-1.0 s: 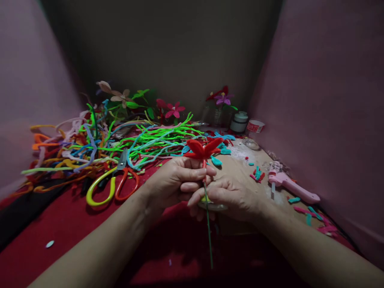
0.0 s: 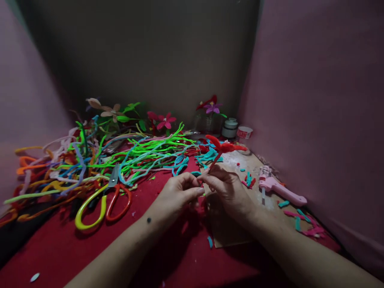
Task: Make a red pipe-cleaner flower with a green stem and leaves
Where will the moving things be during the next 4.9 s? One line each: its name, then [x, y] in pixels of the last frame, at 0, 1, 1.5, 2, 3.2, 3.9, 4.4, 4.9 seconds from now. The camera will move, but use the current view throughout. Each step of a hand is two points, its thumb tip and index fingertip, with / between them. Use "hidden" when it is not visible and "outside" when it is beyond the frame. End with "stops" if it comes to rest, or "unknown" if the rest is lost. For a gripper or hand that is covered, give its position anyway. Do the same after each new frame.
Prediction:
left hand: [207, 190]/[200, 188] [201, 182]/[198, 187] [203, 181]/[201, 188] [195, 174]/[199, 183] [181, 174]/[181, 167] [171, 161]/[169, 160] [172, 170]/[172, 172] [179, 170]/[177, 171]
right hand: [204, 177]/[202, 185] [205, 174]/[200, 173] [205, 172]/[203, 176] [208, 171]/[208, 175] [209, 167]/[213, 174] [203, 179]/[204, 183] stops

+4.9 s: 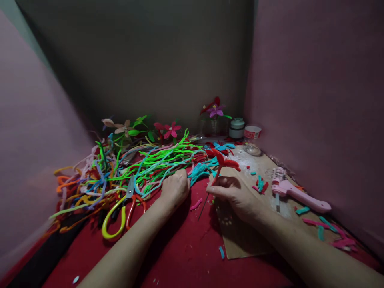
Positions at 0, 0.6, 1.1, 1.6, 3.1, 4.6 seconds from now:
red pipe-cleaner flower: [221, 162] [220, 163] [221, 161] [218, 158] [209, 161] [218, 180]
left hand: [188, 178]/[186, 178] [212, 196]/[207, 201] [210, 197]/[208, 199] [210, 194]/[205, 200] [215, 199]/[213, 206] [230, 201]/[225, 204]
right hand: [208, 189]/[211, 195] [209, 190]/[210, 195] [207, 188]/[210, 193] [210, 192]/[210, 192] [207, 190]/[211, 196] [233, 183]/[227, 171]

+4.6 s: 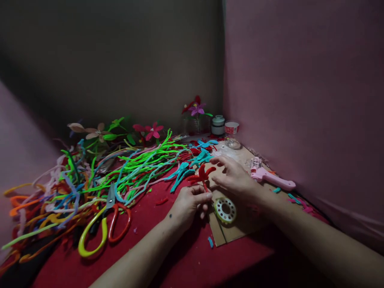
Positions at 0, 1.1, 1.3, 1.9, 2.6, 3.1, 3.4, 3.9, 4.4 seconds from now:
left hand: [214, 194]/[211, 198] [204, 180]/[202, 181] [206, 181]/[202, 184] [206, 183]/[204, 184] [204, 182]/[207, 186] [204, 190]/[210, 187] [202, 181]/[203, 173] [214, 195]/[213, 202] [215, 191]/[215, 196]
right hand: [216, 177]/[210, 166] [203, 181]/[206, 183] [202, 182]/[207, 184] [203, 183]/[206, 186] [207, 182]/[208, 187] [208, 182]/[210, 186] [207, 179]/[208, 182] [209, 179]/[206, 177] [206, 186]/[206, 190]

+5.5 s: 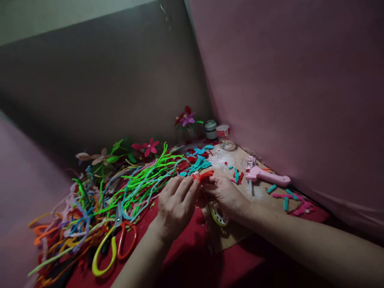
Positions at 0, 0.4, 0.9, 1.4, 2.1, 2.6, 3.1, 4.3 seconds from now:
red pipe-cleaner flower: [201, 177] [201, 177] [203, 177] [203, 181] [203, 184] [204, 182] [200, 187] [204, 187]
left hand: [195, 191]/[201, 182] [193, 185]/[195, 180] [191, 194]/[200, 185] [190, 197]/[197, 193] [187, 195]/[195, 213] [190, 199]/[200, 212] [190, 202]/[195, 194] [200, 205]/[205, 197]
right hand: [198, 183]/[198, 189] [199, 184]/[197, 185] [201, 186]/[201, 186] [201, 192]/[201, 190] [201, 191]/[201, 194] [198, 194]/[198, 190] [200, 196]/[197, 202] [205, 197]/[208, 216]

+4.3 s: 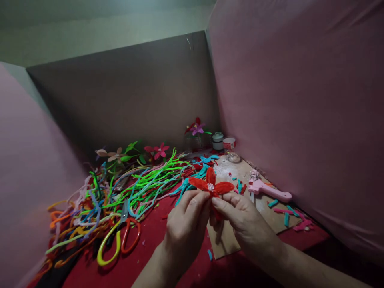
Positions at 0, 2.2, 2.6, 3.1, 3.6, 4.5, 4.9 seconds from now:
red pipe-cleaner flower: [211, 189] [224, 248] [198, 192] [207, 193] [212, 194] [211, 201] [207, 193]
green tape roll on white spool: hidden hidden [208, 230] [209, 225] [211, 225] [221, 248] [225, 242]
right hand: [212, 198]/[213, 215] [234, 272]/outside [218, 216]/[211, 204] [207, 207]/[199, 216] [211, 207]/[201, 211] [213, 220]/[206, 228] [212, 217]/[212, 225]

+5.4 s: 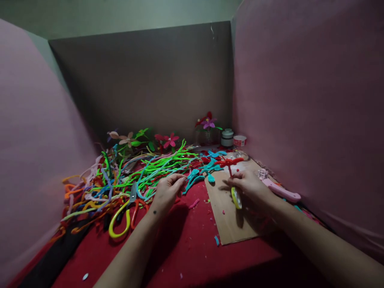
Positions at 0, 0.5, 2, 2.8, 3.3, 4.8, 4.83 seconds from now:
red pipe-cleaner flower: [227, 164] [229, 155] [230, 160] stops
green tape roll on white spool: [234, 196] [231, 181] [229, 183] stops
left hand: [187, 179]/[188, 182] [178, 180]/[179, 184] [184, 188]/[188, 190] [179, 183]/[178, 178] [192, 181]/[190, 182] [164, 178]/[167, 179] [163, 178]/[167, 179]

